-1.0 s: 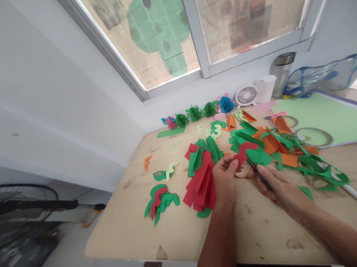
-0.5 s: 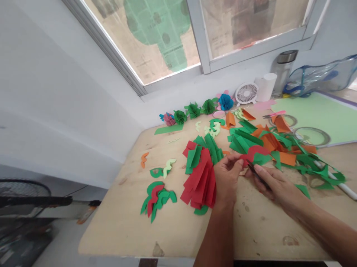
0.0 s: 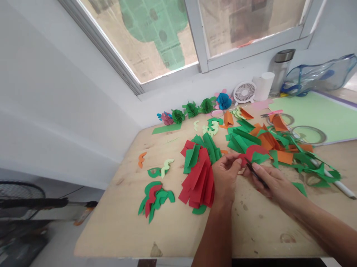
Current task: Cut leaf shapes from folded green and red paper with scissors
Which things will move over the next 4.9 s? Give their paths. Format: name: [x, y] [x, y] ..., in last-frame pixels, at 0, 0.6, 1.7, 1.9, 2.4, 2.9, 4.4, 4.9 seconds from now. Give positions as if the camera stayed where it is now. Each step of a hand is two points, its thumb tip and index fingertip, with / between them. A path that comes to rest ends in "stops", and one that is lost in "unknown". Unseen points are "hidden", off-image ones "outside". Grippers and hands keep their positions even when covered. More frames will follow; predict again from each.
wavy red paper cutout: [249, 154] [249, 154] [250, 155] [249, 156] [246, 153] [238, 150] [241, 151] [241, 151]
left hand: [243, 160]/[241, 156] [244, 158]/[241, 156] [243, 159]/[241, 157] [243, 159]/[240, 156] [242, 160]/[239, 163] [244, 161]/[238, 164] [245, 162]/[242, 165] [246, 162]/[242, 166]
right hand: [250, 163]/[261, 188] [250, 162]/[262, 187] [248, 163]/[259, 184] [248, 164]/[259, 184] [248, 164]/[250, 180] [248, 163]/[261, 186] [249, 163]/[261, 186] [250, 163]/[260, 184]

